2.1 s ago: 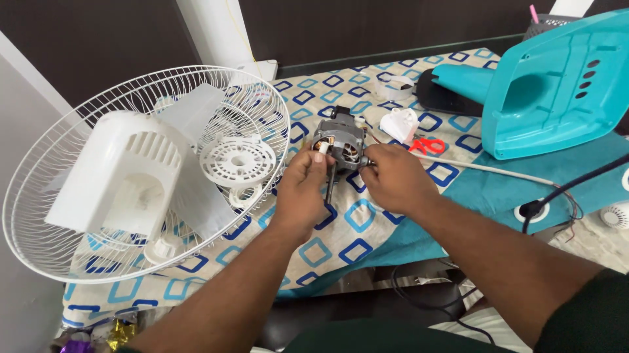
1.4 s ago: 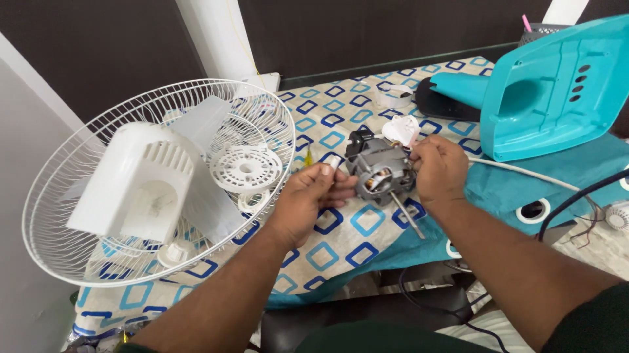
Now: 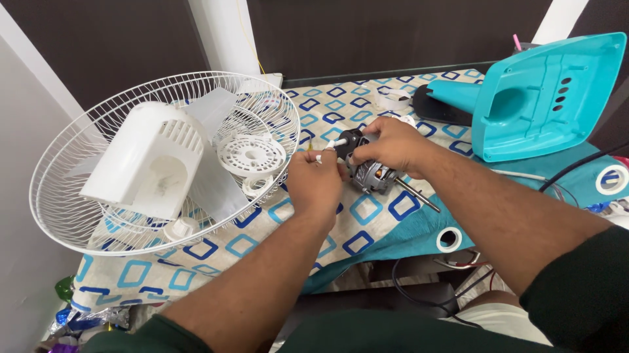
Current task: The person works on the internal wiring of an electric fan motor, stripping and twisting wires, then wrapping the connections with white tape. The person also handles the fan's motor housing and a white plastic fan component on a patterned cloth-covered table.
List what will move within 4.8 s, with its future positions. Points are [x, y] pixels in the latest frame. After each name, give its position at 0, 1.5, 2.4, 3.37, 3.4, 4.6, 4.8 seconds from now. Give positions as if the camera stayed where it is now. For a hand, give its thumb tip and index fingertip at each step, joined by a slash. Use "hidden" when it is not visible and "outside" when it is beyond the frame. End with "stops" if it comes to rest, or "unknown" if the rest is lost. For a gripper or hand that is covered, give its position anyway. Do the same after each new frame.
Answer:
grey metal fan motor: [370, 165] [373, 163] [373, 166] [371, 169] [370, 170] [376, 167] [367, 181]
small white plastic knob: [318, 159] hidden hidden [335, 149] [335, 150] [349, 154] hidden
left hand: [333, 153]/[327, 158] [371, 113]/[360, 120] [344, 68]/[366, 110] [330, 79]/[361, 118] [331, 81]/[361, 118] [345, 120]/[364, 131] [347, 125]/[357, 127]
right hand: [357, 161]/[365, 138] [364, 159]/[364, 131] [365, 162]/[362, 138] [364, 164]/[357, 139] [365, 164]/[357, 139] [355, 111]/[345, 100] [314, 97]/[327, 121]

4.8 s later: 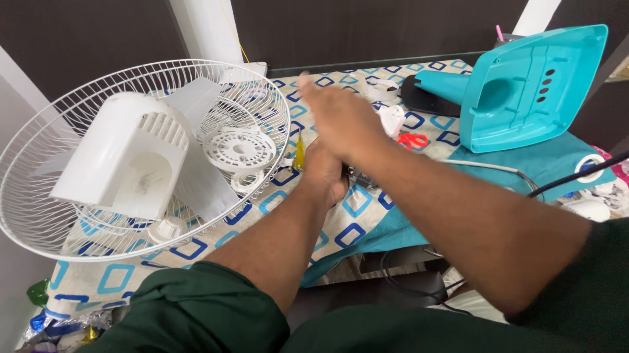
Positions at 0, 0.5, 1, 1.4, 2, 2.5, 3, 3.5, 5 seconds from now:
grey metal fan motor: [361, 175] [361, 170] [367, 175] [364, 165] [362, 166] [360, 157] hidden hidden [350, 148]
left hand: [340, 118]/[350, 119] [330, 118]/[346, 113] [311, 111]/[346, 117] [317, 117]/[350, 124] [308, 112]/[356, 127] [318, 110]/[351, 119] [327, 121]/[345, 122] [309, 120]/[340, 121] [328, 117]/[343, 126]
right hand: [306, 88]/[319, 113] [293, 113]/[328, 126] [312, 115]/[343, 145] [325, 162]/[338, 103] [323, 167]/[340, 102] [318, 160]/[331, 111] [300, 101]/[338, 136] [298, 120]/[331, 136] [330, 167]/[347, 130]

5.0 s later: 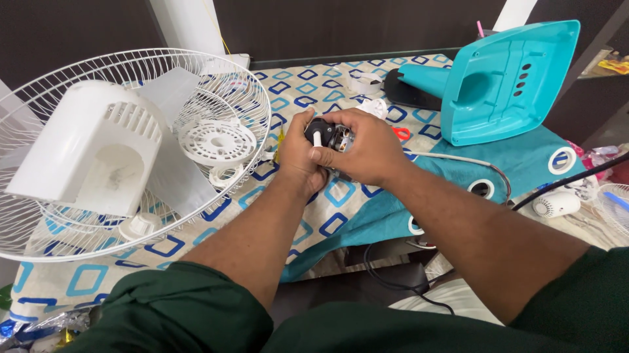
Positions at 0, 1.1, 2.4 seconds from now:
grey metal fan motor: [331, 141] [329, 140] [332, 156]
left hand: [308, 110]/[324, 119] [310, 115]/[321, 119] [299, 106]/[314, 129]
right hand: [310, 159]/[327, 123] [306, 150]/[326, 122] [322, 92]/[312, 132]

